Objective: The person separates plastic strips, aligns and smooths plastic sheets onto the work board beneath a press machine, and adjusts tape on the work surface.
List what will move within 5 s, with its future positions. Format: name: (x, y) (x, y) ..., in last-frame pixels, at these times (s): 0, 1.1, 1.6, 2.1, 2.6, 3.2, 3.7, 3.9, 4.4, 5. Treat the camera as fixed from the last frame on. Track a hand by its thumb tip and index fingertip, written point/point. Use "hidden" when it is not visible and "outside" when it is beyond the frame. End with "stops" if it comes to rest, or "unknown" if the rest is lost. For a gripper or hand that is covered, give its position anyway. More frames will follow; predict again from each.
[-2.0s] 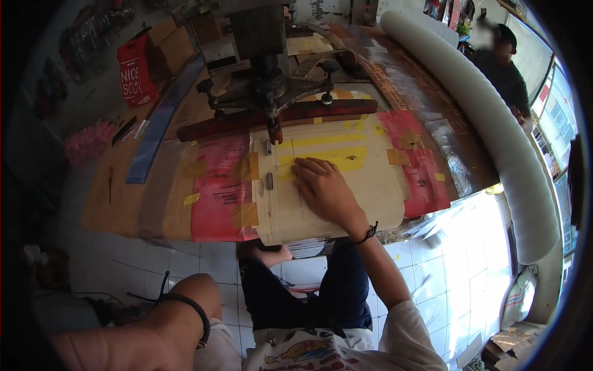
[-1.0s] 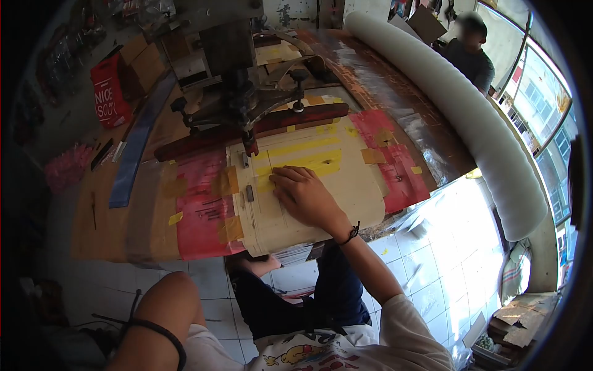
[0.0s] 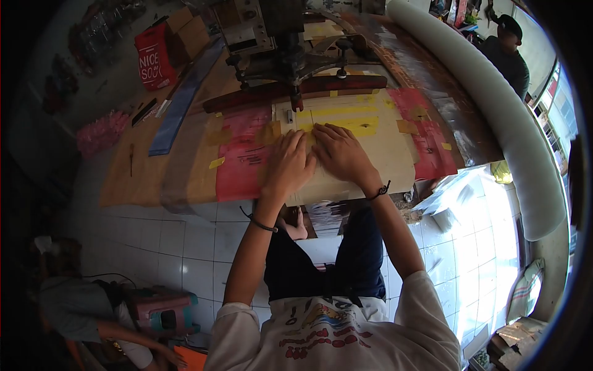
clear plastic sheet: (315, 151) (316, 146) (316, 152) (315, 148) (315, 144) (314, 143) (314, 144) (314, 144) (313, 143) (310, 140)
left hand: (309, 155)/(303, 133) (308, 152)/(305, 140) (311, 156)/(307, 142) (307, 153)/(304, 139) (310, 156)/(303, 138) (308, 153)/(301, 138) (308, 153)/(300, 139) (307, 154)/(300, 140) (308, 158)/(302, 148) (307, 158)/(302, 147)
right hand: (316, 147)/(319, 130) (319, 138)/(323, 130) (321, 139)/(322, 137) (319, 136)/(316, 124) (315, 124)/(312, 117) (312, 121)/(311, 109) (312, 120)/(311, 109) (312, 120)/(311, 109) (309, 119)/(310, 107) (319, 136)/(316, 126)

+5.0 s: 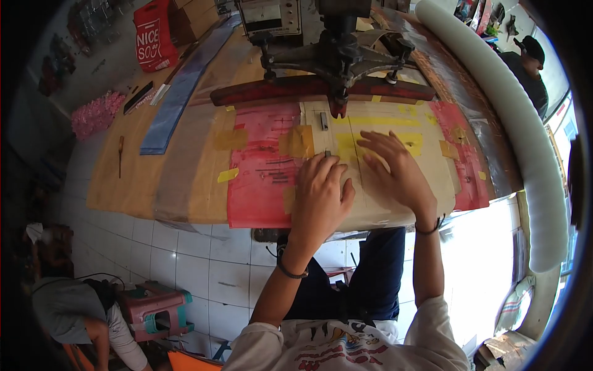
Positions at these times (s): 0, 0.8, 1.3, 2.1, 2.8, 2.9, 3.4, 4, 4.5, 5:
left hand: (348, 181)/(342, 167) (346, 182)/(343, 158) (334, 180)/(336, 159) stops
right hand: (367, 157)/(362, 142) (367, 175)/(368, 154) (368, 175)/(368, 154) (369, 177)/(367, 155) (369, 176)/(368, 155) (367, 177)/(368, 154) stops

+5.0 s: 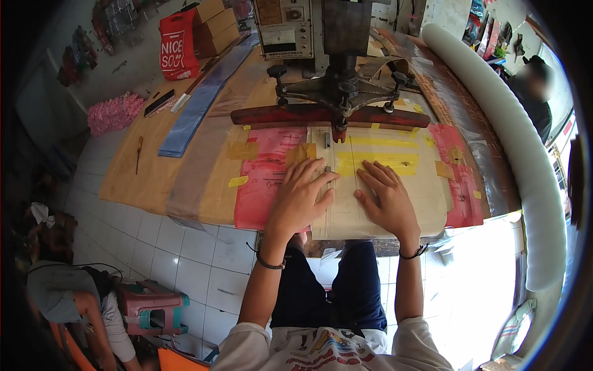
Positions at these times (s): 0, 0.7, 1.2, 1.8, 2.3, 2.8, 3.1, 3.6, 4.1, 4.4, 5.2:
left hand: (330, 191)/(334, 174) (313, 184)/(318, 172) (317, 185)/(319, 176) (320, 187)/(320, 177) (320, 187)/(320, 178) (318, 186)/(320, 177) (319, 188)/(321, 179) (319, 187)/(321, 178) (320, 187)/(321, 178) (320, 188)/(321, 179) (334, 197)/(336, 178)
right hand: (360, 194)/(363, 172) (372, 188)/(373, 183) (372, 184)/(373, 181) (373, 186)/(372, 182) (374, 187)/(373, 183) (374, 188)/(373, 184) (373, 188)/(372, 184) (373, 188)/(372, 184) (374, 189)/(374, 185) (374, 189)/(374, 185) (357, 181)/(360, 161)

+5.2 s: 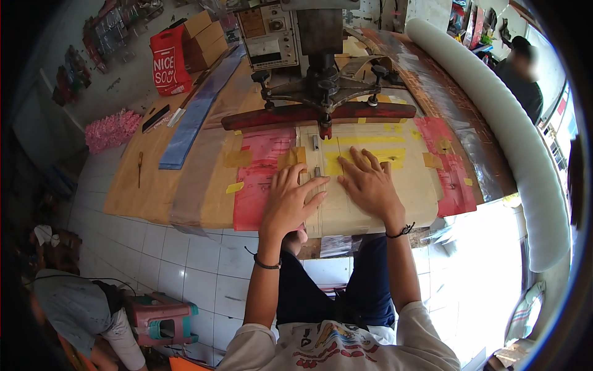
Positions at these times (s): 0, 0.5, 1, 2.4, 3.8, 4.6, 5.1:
clear plastic sheet: (337, 180) (338, 179) (336, 181) (260, 288) hidden hidden hidden
clear plastic sheet: hidden hidden hidden (345, 242) (351, 209) (351, 181) (343, 172)
left hand: (324, 195)/(324, 176) (323, 193)/(323, 174) (326, 203)/(322, 186) (84, 345)/(92, 349) (337, 282)/(334, 271) (366, 219)/(363, 194) (340, 188)/(334, 166)
right hand: (345, 178)/(347, 159) (349, 210)/(350, 187) (347, 174)/(351, 160) (338, 243)/(337, 237) (374, 174)/(371, 172) (363, 175)/(353, 163) (349, 168)/(347, 150)

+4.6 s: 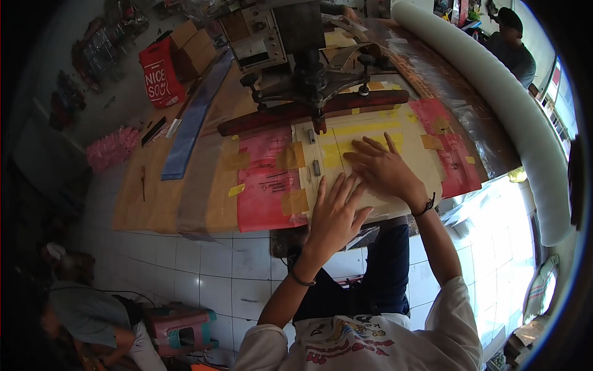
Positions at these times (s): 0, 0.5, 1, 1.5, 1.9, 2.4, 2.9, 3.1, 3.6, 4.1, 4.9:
clear plastic sheet: (350, 172) (341, 163) (340, 162) (337, 159) stops
left hand: (369, 207)/(364, 183) (339, 179)/(332, 158) (342, 185)/(329, 158) (344, 185)/(325, 157) (344, 186)/(325, 158) (338, 181)/(324, 154) (331, 180)/(320, 156) (323, 179)/(322, 156) (321, 176)/(320, 153) (323, 176)/(322, 158) (330, 179)/(324, 159)
right hand: (361, 164)/(350, 153) (347, 159)/(343, 141) (346, 145)/(336, 129) (328, 138)/(326, 127) (321, 137)/(320, 125) (319, 133)/(319, 125) (317, 133)/(322, 127) (315, 133)/(320, 125) (317, 134)/(322, 122) (317, 134)/(322, 125) (320, 138)/(324, 127)

